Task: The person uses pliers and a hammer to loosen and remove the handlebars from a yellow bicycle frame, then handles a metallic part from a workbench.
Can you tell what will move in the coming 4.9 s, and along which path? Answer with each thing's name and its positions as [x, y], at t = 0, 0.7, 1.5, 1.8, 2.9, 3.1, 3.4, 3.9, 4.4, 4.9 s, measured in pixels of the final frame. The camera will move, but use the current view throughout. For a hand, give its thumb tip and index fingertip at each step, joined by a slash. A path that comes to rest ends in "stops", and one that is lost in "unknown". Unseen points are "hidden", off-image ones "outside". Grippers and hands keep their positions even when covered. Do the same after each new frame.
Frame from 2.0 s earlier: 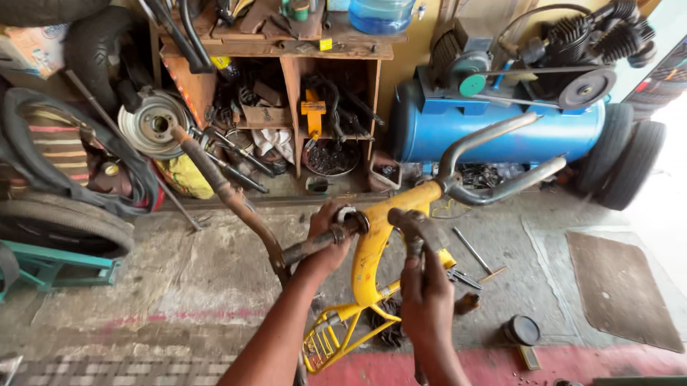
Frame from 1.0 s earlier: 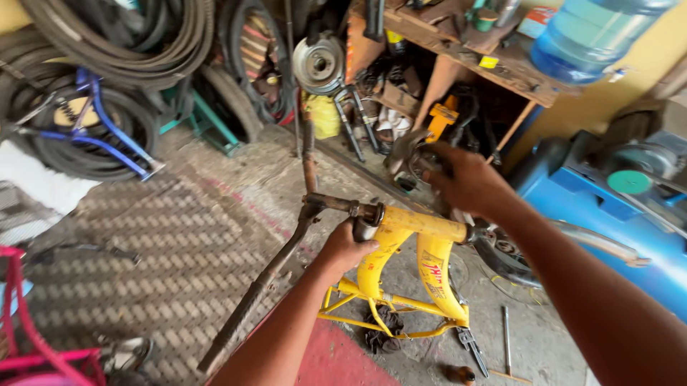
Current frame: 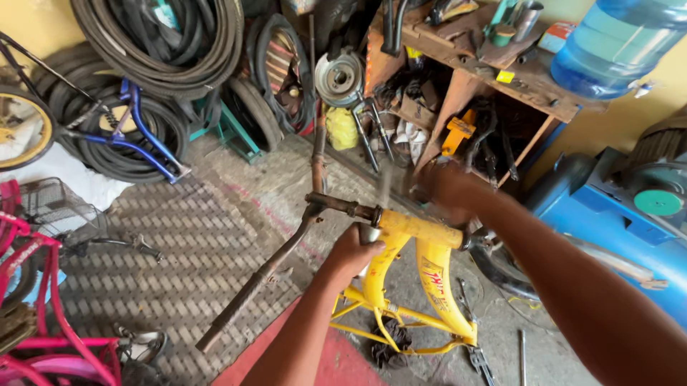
yellow bicycle frame with fork and handlebars: [399, 252] [417, 259] stops
claw hammer with metal handle: [408, 188] [512, 330] outside outside outside outside hidden hidden hidden hidden
red-handled slip-joint pliers: hidden hidden hidden outside outside outside outside [390, 282] [416, 211] [393, 189]
short hollow metal cylinder: [368, 233] [451, 297] outside outside outside outside outside hidden hidden hidden
left hand: [378, 251]/[369, 242] [454, 293]/[448, 274] outside outside outside outside outside [393, 238]/[395, 257] [370, 212]/[375, 212] [385, 209]/[387, 208]
right hand: [412, 178]/[411, 161] [494, 281]/[489, 286] outside outside outside outside outside [379, 346]/[384, 331] [423, 264]/[430, 253] [422, 245]/[408, 225]

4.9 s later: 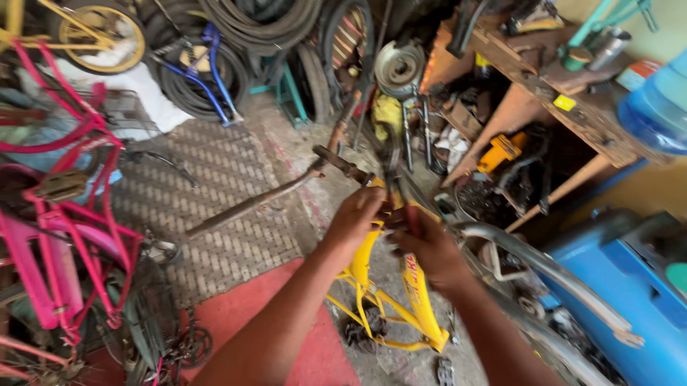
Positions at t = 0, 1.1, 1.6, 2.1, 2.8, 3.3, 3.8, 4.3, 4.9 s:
yellow bicycle frame with fork and handlebars: [392, 263] [392, 263] [398, 239] [431, 239] [490, 289] [504, 291] [474, 285] [422, 272] [431, 262]
red-handled slip-joint pliers: [395, 182] [410, 177] [475, 211] [510, 250] [536, 275] [592, 203] [571, 196] [481, 189] [507, 253]
left hand: [376, 194]/[382, 196] [396, 158]/[407, 159] [464, 242]/[467, 252] [496, 273]/[486, 278] [454, 274]/[438, 247] [459, 272]/[447, 248] [435, 267]/[427, 269] [364, 252]/[355, 259] [370, 249]/[342, 245]
right hand: [396, 236]/[393, 216] [411, 229]/[401, 206] [490, 242]/[488, 222] [512, 286]/[528, 278] [530, 323]/[535, 312] [571, 238]/[572, 224] [550, 230]/[552, 206] [474, 221]/[468, 199] [532, 291]/[509, 267]

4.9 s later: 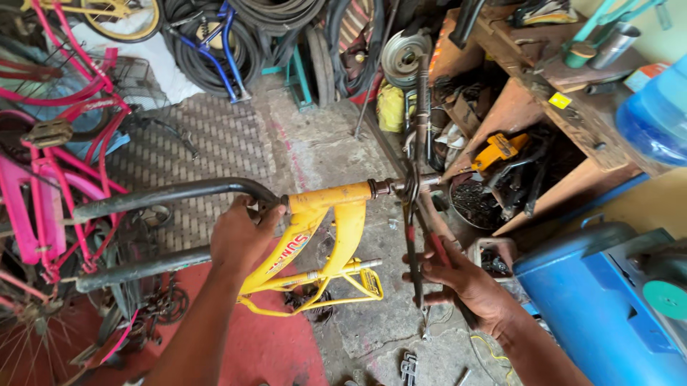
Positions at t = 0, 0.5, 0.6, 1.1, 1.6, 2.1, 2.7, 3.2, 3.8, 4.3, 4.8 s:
yellow bicycle frame with fork and handlebars: [322, 225] [321, 236] [318, 237] [314, 241] [305, 243] [315, 289] [315, 289] [311, 243] [311, 236] [313, 233] [310, 226]
red-handled slip-joint pliers: [419, 231] [408, 247] [404, 246] [406, 244] [410, 243] [378, 224] [383, 219] [403, 259] [399, 241] [397, 243] [387, 244]
left hand: [279, 211]/[255, 204] [280, 210]/[269, 203] [279, 214]/[267, 202] [280, 212]/[261, 194] [272, 207]/[257, 209] [324, 190]/[327, 188] [360, 190]/[362, 203] [252, 188]/[224, 183] [271, 208]/[262, 203] [267, 203]/[269, 222] [264, 204]/[259, 223]
right hand: [423, 267]/[417, 245] [407, 269]/[405, 260] [402, 269]/[401, 265] [405, 275]/[404, 263] [414, 268]/[411, 259] [379, 263]/[374, 244] [381, 281]/[371, 261] [405, 283]/[400, 268] [400, 259]/[398, 246] [391, 272]/[396, 288] [385, 276]/[381, 282]

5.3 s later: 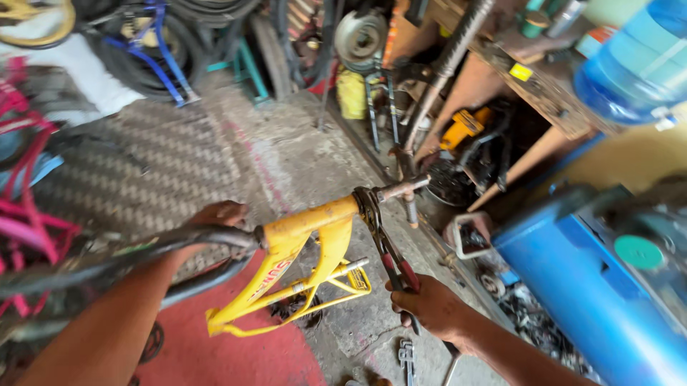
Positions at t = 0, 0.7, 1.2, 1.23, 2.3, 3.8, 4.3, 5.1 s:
yellow bicycle frame with fork and handlebars: hidden hidden hidden hidden [282, 235] [278, 239] [274, 229] [283, 253]
red-handled slip-joint pliers: [390, 252] [373, 242] [375, 240] [370, 243] [395, 249] [392, 260] [386, 254] [371, 245]
right hand: [390, 296]/[386, 295] [367, 279]/[365, 278] [366, 273]/[360, 269] [364, 277]/[359, 273] [401, 276]/[398, 291] [388, 307]/[392, 309] [370, 295]/[381, 300] [366, 282]/[367, 275]

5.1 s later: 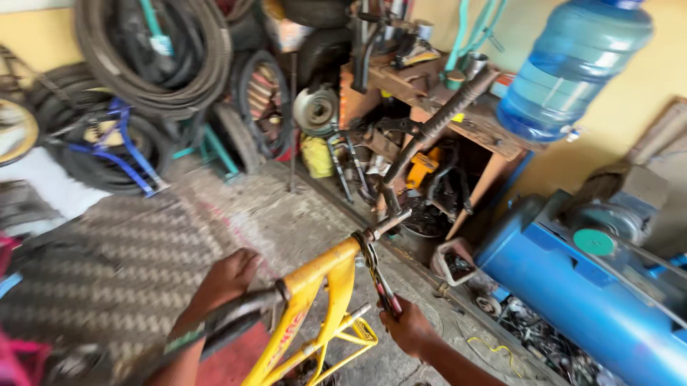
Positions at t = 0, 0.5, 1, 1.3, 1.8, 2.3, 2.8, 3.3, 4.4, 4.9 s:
yellow bicycle frame with fork and handlebars: [317, 289] [292, 278] [282, 285] [272, 289] [271, 299] [285, 309] [281, 305] [280, 301] [342, 322] [342, 322]
red-handled slip-joint pliers: [379, 279] [376, 277] [410, 276] [425, 269] [411, 214] [420, 202] [411, 194] [420, 196] outside outside
left hand: [258, 262]/[257, 264] [239, 290]/[239, 310] [264, 294]/[251, 323] [267, 310]/[236, 315] [226, 269]/[227, 276] [226, 302]/[239, 299] [258, 282]/[237, 292] [267, 287]/[241, 293] outside outside
right hand: [382, 314]/[381, 308] [376, 310]/[381, 312] [411, 296]/[404, 292] [420, 305]/[420, 290] [398, 239]/[397, 229] [390, 208]/[394, 204] [395, 211]/[395, 203] [403, 215]/[401, 208] outside outside

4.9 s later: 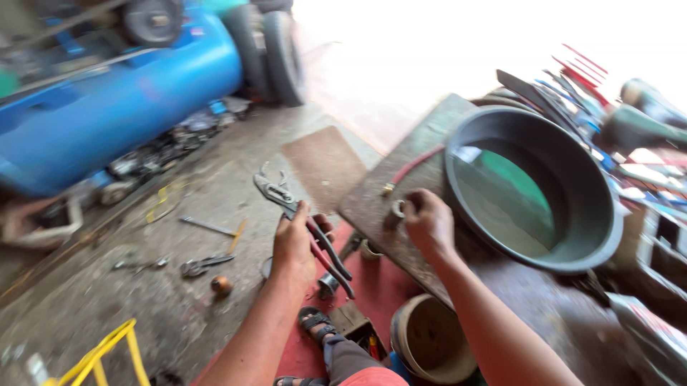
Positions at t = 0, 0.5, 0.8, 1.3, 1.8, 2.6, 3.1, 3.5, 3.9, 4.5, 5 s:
yellow bicycle frame with fork and handlebars: [99, 359] [99, 359] [99, 359] [99, 359] [99, 359] outside outside outside outside outside outside
claw hammer with metal handle: hidden [462, 249] [460, 222] [115, 185] outside outside outside outside outside outside outside
red-handled slip-joint pliers: [303, 223] [371, 221] [246, 217] outside outside outside outside outside outside outside outside
left hand: [302, 201]/[307, 209] [375, 204]/[379, 210] [263, 197]/[263, 209] outside outside outside outside outside outside outside outside
right hand: [405, 203]/[406, 199] [467, 266]/[471, 242] [456, 224]/[463, 215] [90, 200]/[92, 183] outside outside outside outside outside outside outside

